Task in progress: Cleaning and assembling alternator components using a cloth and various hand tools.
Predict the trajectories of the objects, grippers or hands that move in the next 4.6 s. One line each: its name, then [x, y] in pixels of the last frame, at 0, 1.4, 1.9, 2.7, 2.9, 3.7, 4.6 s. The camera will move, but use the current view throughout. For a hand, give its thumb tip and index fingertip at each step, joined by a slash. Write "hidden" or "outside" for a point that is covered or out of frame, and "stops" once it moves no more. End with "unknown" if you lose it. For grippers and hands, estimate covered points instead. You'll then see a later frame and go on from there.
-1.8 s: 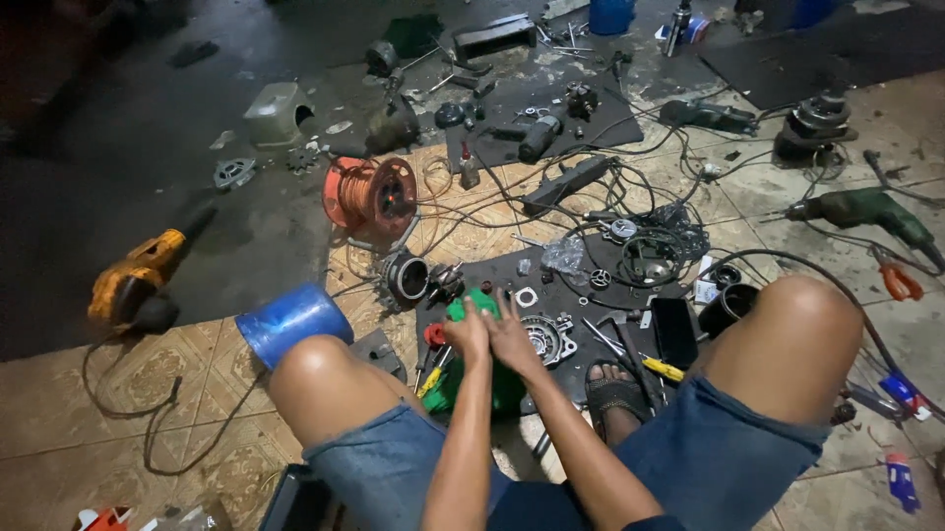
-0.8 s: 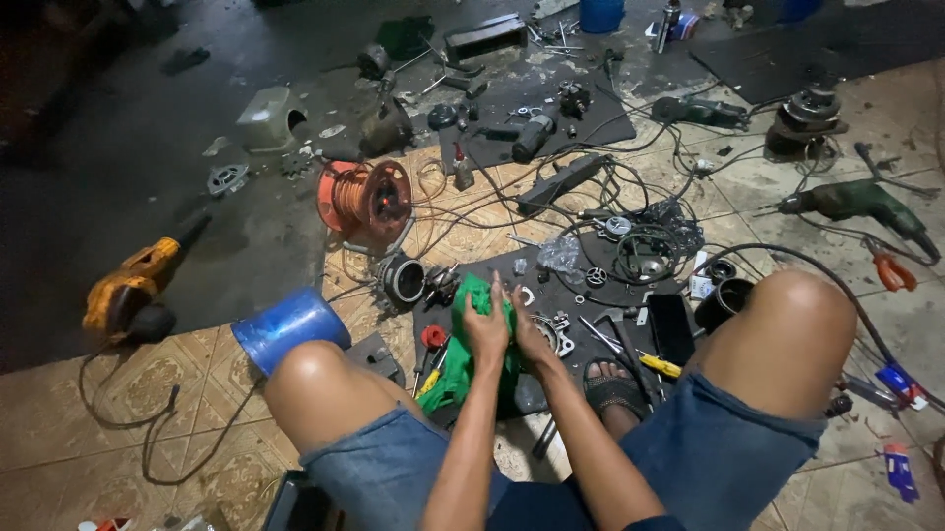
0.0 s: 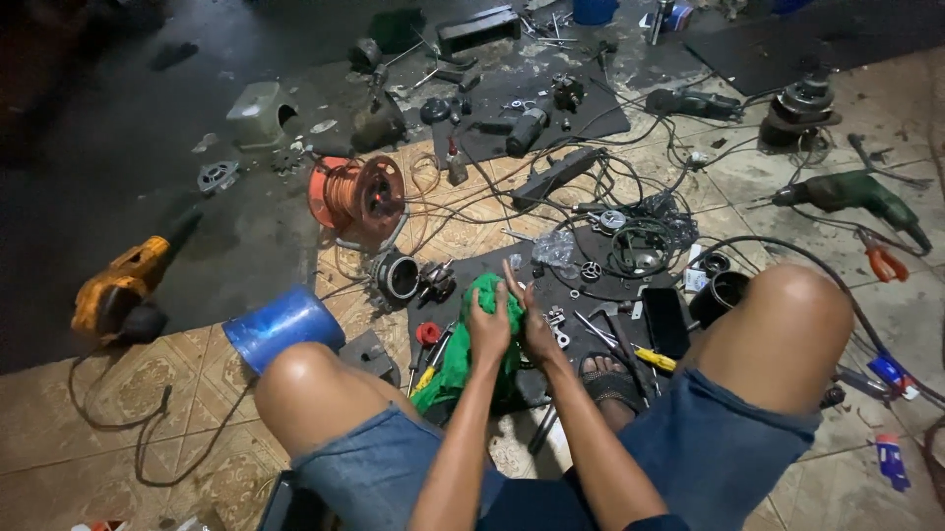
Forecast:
left hand: [504, 278]/[478, 284] [508, 295]/[498, 293] [502, 302]/[481, 303] [530, 302]/[493, 296] [519, 308]/[485, 296] [477, 289]/[463, 296] [482, 299]/[483, 308]
right hand: [526, 284]/[501, 262] [522, 292]/[502, 262] [500, 293]/[493, 265] [537, 280]/[528, 255] [517, 280]/[516, 259] [504, 292]/[495, 270] [486, 302]/[482, 277]

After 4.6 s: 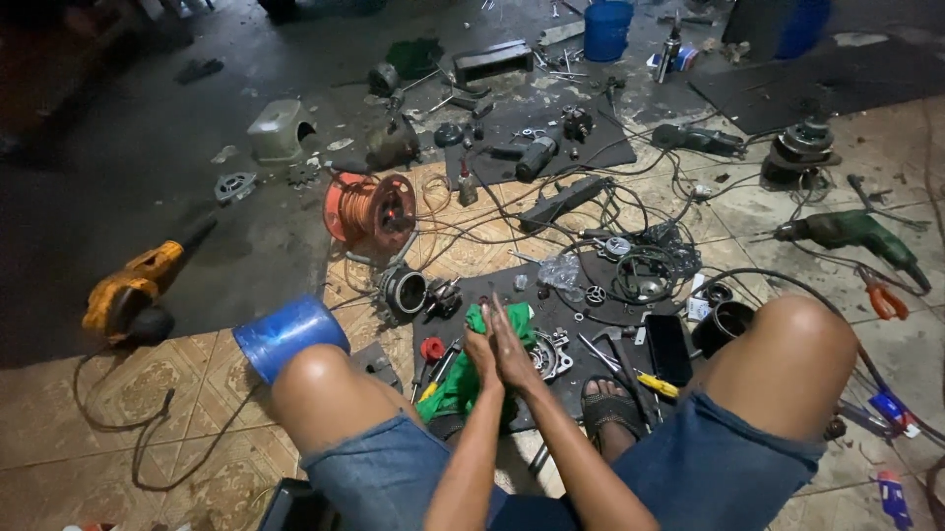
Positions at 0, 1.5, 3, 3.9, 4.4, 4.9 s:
green cloth rag: [470, 361] [463, 366] [483, 337] [524, 365] [484, 335] [516, 325]
left hand: [489, 315]/[489, 325] [489, 305]/[486, 318] [459, 282]/[475, 283] [472, 297]/[507, 288] [442, 305]/[467, 295] [494, 311]/[538, 313]
right hand: [495, 317]/[491, 294] [521, 310]/[513, 300] [473, 341]/[490, 340] [558, 317]/[573, 326] [505, 330]/[524, 334] [528, 321]/[543, 325]

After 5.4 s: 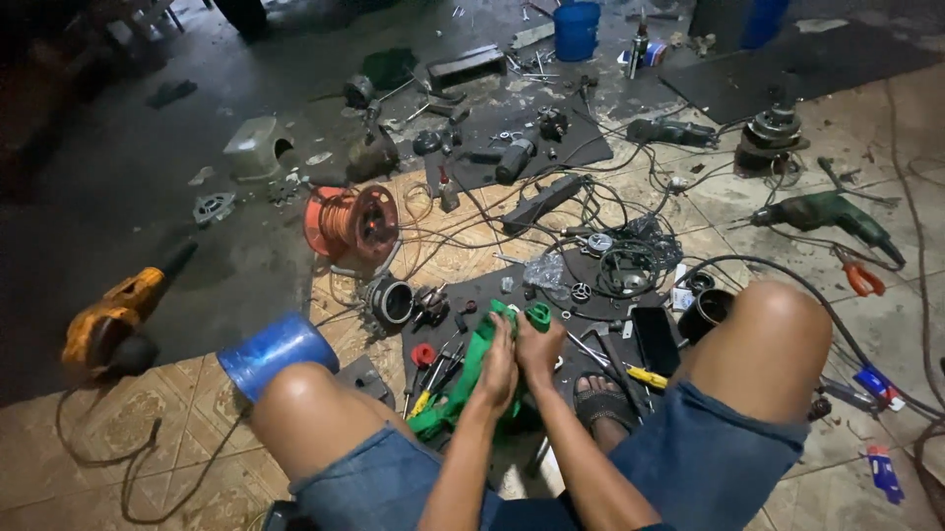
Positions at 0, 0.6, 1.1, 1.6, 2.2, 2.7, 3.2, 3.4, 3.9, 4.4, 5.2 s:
green cloth rag: [480, 354] [481, 345] [506, 333] [488, 358] [479, 358] [489, 337] [472, 366] [471, 365] [499, 361] stops
left hand: [490, 307]/[510, 309] [468, 313]/[461, 311] [469, 317]/[509, 326] [498, 310]/[509, 318] [455, 320]/[431, 314] [429, 320]/[452, 302] [515, 300]/[506, 292] [519, 314]/[504, 305] [499, 324]/[489, 318] [479, 324]/[472, 321] [477, 322]/[466, 321]
right hand: [526, 321]/[529, 328] [494, 334]/[501, 335] [511, 326]/[518, 322] [530, 321]/[534, 327] [470, 344]/[474, 345] [486, 344]/[491, 338] [533, 301]/[521, 309] [528, 308]/[525, 287] [552, 305]/[558, 282] [556, 291]/[541, 286] [552, 315]/[539, 296]

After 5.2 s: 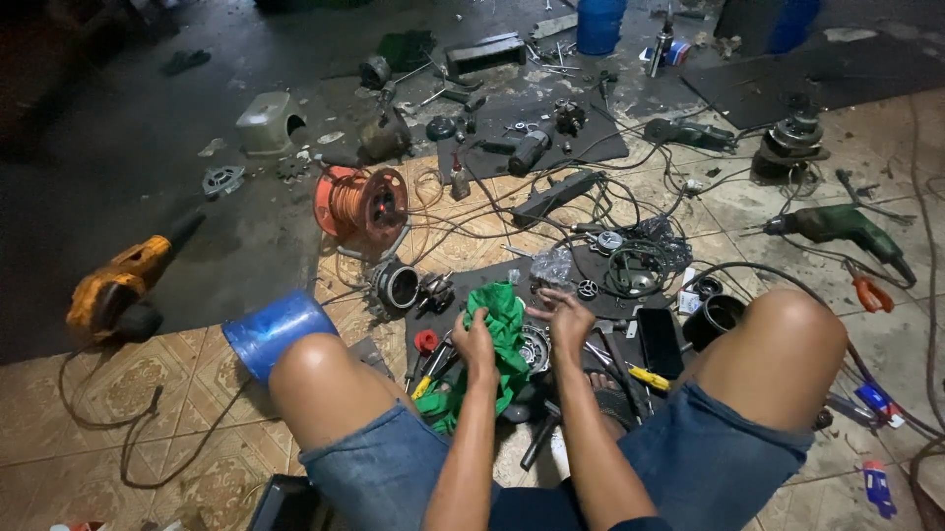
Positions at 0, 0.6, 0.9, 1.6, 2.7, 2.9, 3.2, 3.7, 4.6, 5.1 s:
left hand: [485, 311]/[474, 310] [485, 312]/[476, 311] [484, 313]/[475, 312] [492, 321]/[482, 301] [458, 309]/[467, 301] [471, 325]/[453, 301] [463, 322]/[442, 303] [463, 328]/[431, 313] [479, 315]/[467, 307] [470, 308]/[463, 297]
right hand: [561, 309]/[548, 289] [557, 319]/[561, 302] [546, 315]/[553, 295] [533, 301]/[556, 291] [534, 299]/[554, 291] [537, 301]/[555, 293] [537, 301]/[556, 294] [536, 302]/[553, 295] [522, 301]/[533, 297] [483, 311]/[496, 304]

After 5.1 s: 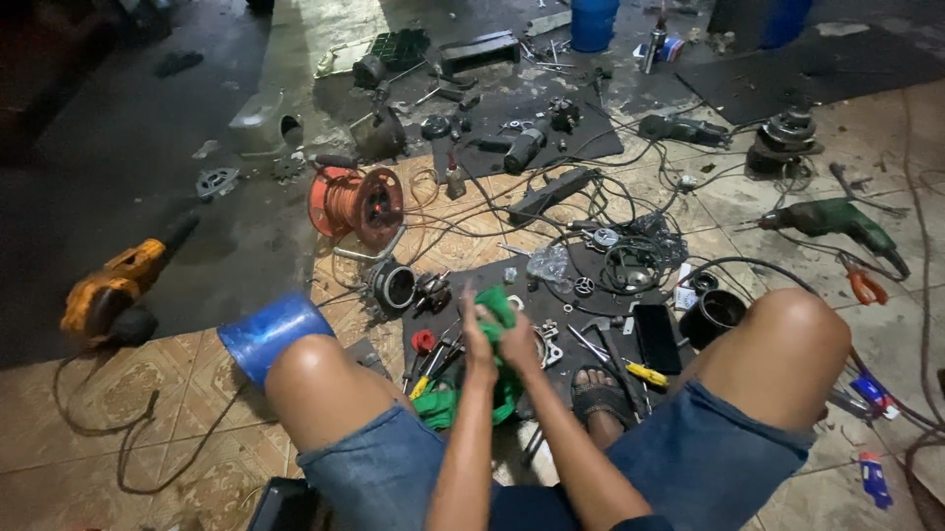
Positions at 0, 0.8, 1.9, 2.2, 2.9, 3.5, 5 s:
green cloth rag: [493, 342] [504, 354] [495, 330] [507, 325] [510, 357] [506, 368] [512, 367]
left hand: [465, 307]/[459, 297] [495, 305]/[510, 312] [455, 296]/[478, 283] [469, 298]/[499, 285] [491, 333]/[461, 289] [476, 283]/[463, 278] [502, 296]/[512, 284]
right hand: [479, 310]/[492, 303] [517, 309]/[530, 311] [508, 309]/[520, 309] [509, 309]/[522, 309] [517, 309]/[514, 306] [498, 329]/[500, 333] [515, 328]/[511, 333]

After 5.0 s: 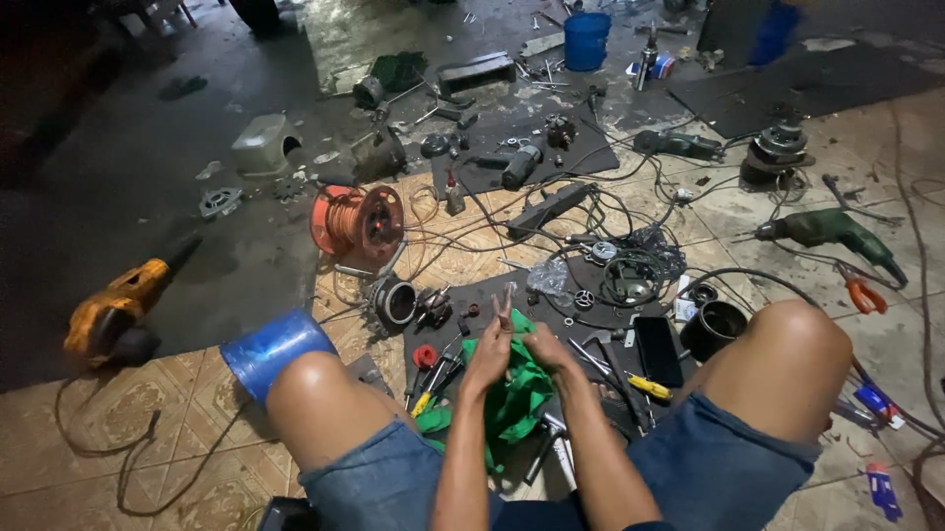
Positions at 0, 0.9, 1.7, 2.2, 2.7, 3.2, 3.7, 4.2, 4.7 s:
green cloth rag: [514, 381] [511, 380] [514, 374] [498, 384] [498, 383] [501, 373] [479, 372] stops
left hand: [504, 310]/[514, 298] [516, 317]/[511, 318] [508, 319]/[511, 301] [492, 305]/[502, 326] [507, 336]/[509, 339] [505, 317]/[517, 337] [510, 311]/[520, 326] [504, 310]/[510, 323] [497, 307]/[497, 322]
right hand: [516, 342]/[513, 346] [525, 342]/[519, 343] [532, 325]/[521, 330] [484, 341]/[485, 338] [500, 350]/[505, 352] [503, 296]/[499, 313] [492, 313]/[485, 313] [491, 333]/[492, 301] [502, 314]/[493, 287]

